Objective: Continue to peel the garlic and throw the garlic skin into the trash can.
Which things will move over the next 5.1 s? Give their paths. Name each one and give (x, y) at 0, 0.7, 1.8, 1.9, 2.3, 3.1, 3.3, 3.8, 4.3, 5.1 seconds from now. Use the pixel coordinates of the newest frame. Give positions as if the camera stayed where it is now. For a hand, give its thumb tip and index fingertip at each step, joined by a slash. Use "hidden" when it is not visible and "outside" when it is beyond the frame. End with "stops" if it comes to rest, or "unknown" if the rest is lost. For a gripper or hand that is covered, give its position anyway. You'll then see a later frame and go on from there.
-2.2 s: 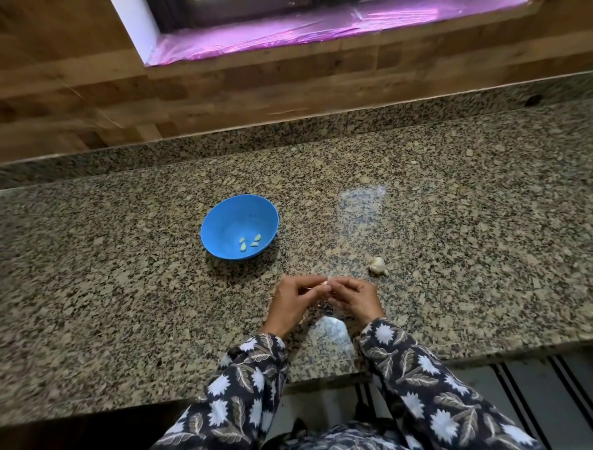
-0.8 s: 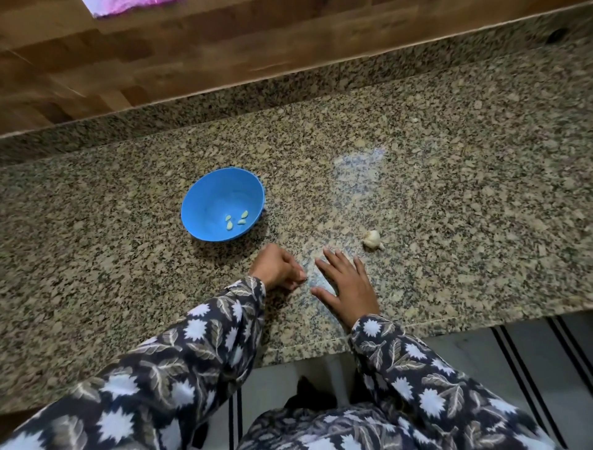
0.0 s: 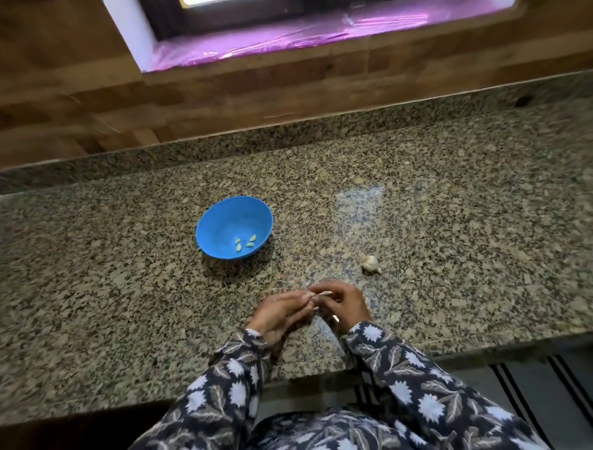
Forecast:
garlic clove: (314, 297) (315, 288) (320, 287) (320, 288) (318, 286) (315, 286) stops
left hand: (306, 300)/(312, 295) (302, 290)/(308, 296) (308, 288)/(303, 287) (312, 286)/(303, 293) (315, 291)/(314, 279) (312, 292)/(311, 283) (310, 291)/(310, 282) (313, 290)/(314, 277) (309, 286)/(312, 279) (311, 293)/(310, 282)
right hand: (315, 300)/(308, 289) (318, 291)/(312, 294) (323, 288)/(319, 292) (323, 288)/(320, 292) (323, 287)/(317, 291) (318, 290)/(311, 282) (317, 291)/(310, 281) (318, 291)/(316, 290) (321, 287)/(318, 286) (313, 290)/(311, 284)

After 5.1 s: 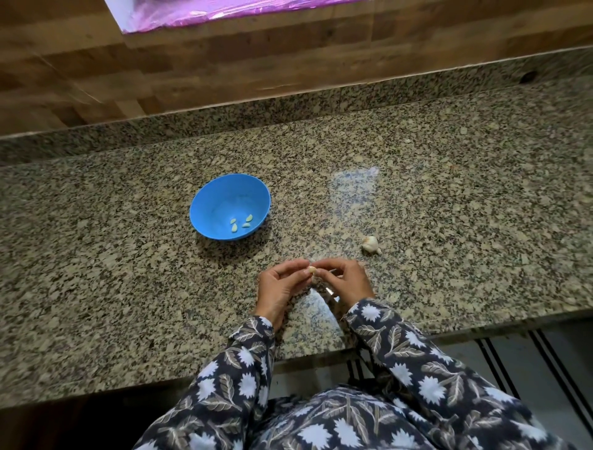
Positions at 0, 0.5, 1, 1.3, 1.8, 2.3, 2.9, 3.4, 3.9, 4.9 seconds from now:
garlic clove: (311, 269) (314, 269) (314, 271) (296, 268) (259, 273) stops
garlic skin: hidden hidden hidden (320, 272) (363, 262) hidden hidden (235, 309) outside outside
left hand: (311, 274)/(310, 263) (312, 272)/(311, 260) (311, 269)/(307, 255) (293, 269)/(291, 256) (317, 273)/(298, 249) (328, 295)/(335, 281) (246, 337)/(255, 325) (194, 343)/(193, 334) outside unknown
right hand: (313, 271)/(311, 265) (316, 271)/(313, 264) (318, 271)/(314, 268) (328, 269)/(322, 273) (361, 262)/(361, 269) (360, 272)/(360, 275) (284, 278)/(287, 282) (235, 312)/(234, 312) outside outside

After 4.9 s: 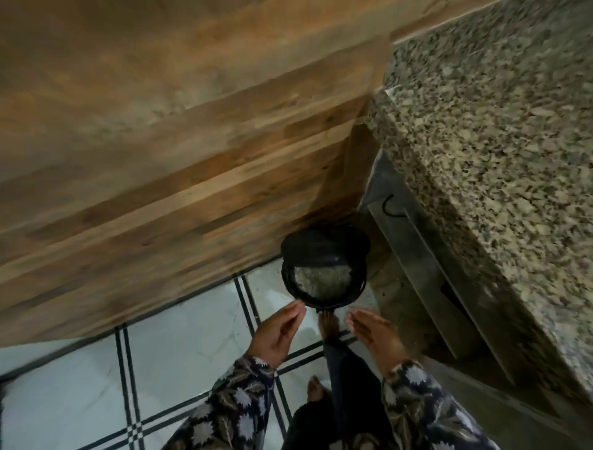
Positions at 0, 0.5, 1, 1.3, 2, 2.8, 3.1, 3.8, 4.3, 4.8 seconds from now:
right hand: (355, 317)/(349, 313) (329, 270)/(331, 273) (329, 276)/(329, 277) (333, 274)/(329, 273) outside outside outside outside outside outside

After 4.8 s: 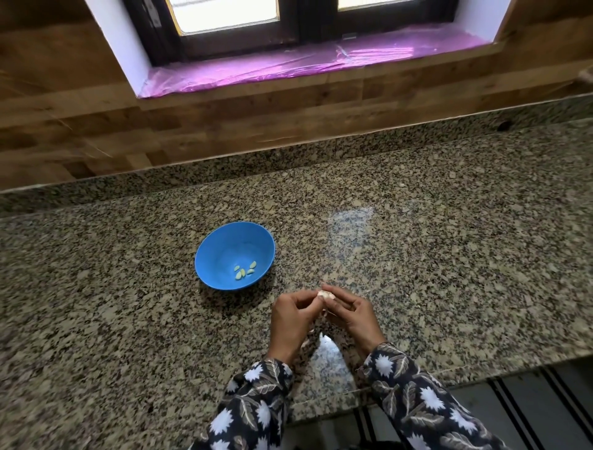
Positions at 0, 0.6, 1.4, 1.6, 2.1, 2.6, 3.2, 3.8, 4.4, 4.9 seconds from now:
garlic bulb: (326, 296) (325, 301) (352, 300) stops
left hand: (323, 297)/(325, 288) (305, 299)/(310, 299) (302, 324)/(302, 322) (301, 327)/(300, 327) (305, 319)/(303, 319) (304, 324)/(312, 317) (315, 324)/(315, 316) (309, 321)/(312, 306) (315, 323)/(314, 312) (298, 313)/(301, 308)
right hand: (324, 303)/(321, 286) (322, 306)/(321, 289) (307, 328)/(306, 303) (315, 336)/(312, 304) (311, 333)/(310, 303) (312, 322)/(305, 306) (319, 325)/(312, 327) (319, 320)/(314, 327) (317, 319)/(313, 325) (320, 317)/(316, 321)

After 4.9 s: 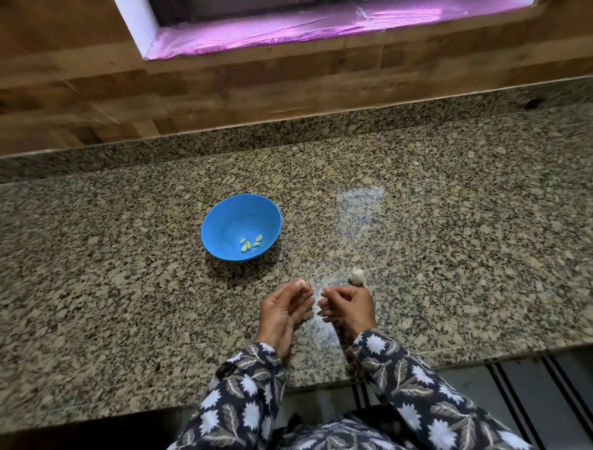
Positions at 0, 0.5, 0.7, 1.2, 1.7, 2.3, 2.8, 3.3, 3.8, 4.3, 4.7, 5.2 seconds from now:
garlic clove: (304, 284) (306, 287) (310, 289) (312, 297) (313, 301) (313, 300) (314, 303) (315, 303) (320, 300) (315, 296) (316, 298) (316, 301)
left hand: (302, 286)/(306, 282) (306, 292)/(306, 283) (310, 295)/(310, 285) (313, 300)/(312, 293) (311, 304)/(313, 295) (312, 303)/(314, 294) (314, 307)/(315, 297) (314, 307)/(316, 297) (319, 303)/(319, 293) (311, 298)/(311, 286) (315, 299)/(313, 289) (314, 302)/(314, 290)
right hand: (324, 292)/(320, 295) (326, 291)/(321, 282) (316, 290)/(313, 283) (313, 296)/(313, 293) (313, 300)/(311, 297) (317, 300)/(312, 302) (315, 303)/(311, 302) (318, 301)/(315, 306) (319, 298)/(316, 297) (319, 296)/(316, 299) (316, 301)/(316, 295) (321, 306)/(317, 305)

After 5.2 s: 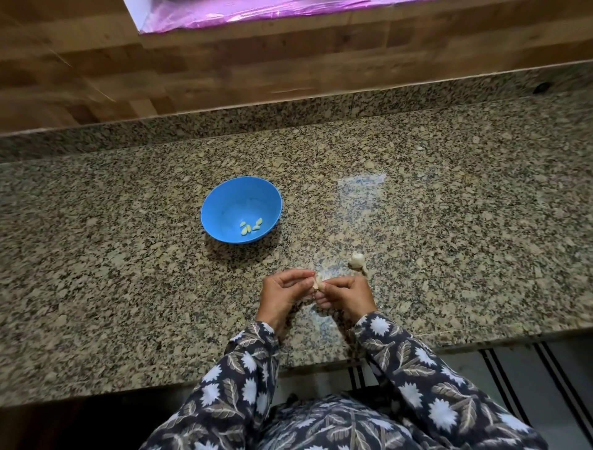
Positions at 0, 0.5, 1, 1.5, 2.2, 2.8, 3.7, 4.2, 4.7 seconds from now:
garlic clove: (316, 283) (312, 282) (299, 277) (258, 281) (258, 281) (258, 281) hidden hidden hidden
garlic skin: hidden hidden (326, 275) (346, 276) (336, 290) (260, 313) outside outside outside
left hand: (313, 285)/(314, 273) (309, 283)/(313, 271) (299, 279)/(300, 267) (287, 284)/(272, 256) (311, 319)/(317, 304) (225, 342)/(228, 329) outside outside outside
right hand: (320, 289)/(317, 288) (319, 286)/(313, 284) (326, 280)/(325, 284) (344, 281)/(344, 283) (338, 291)/(340, 293) (260, 315)/(258, 318) outside outside outside

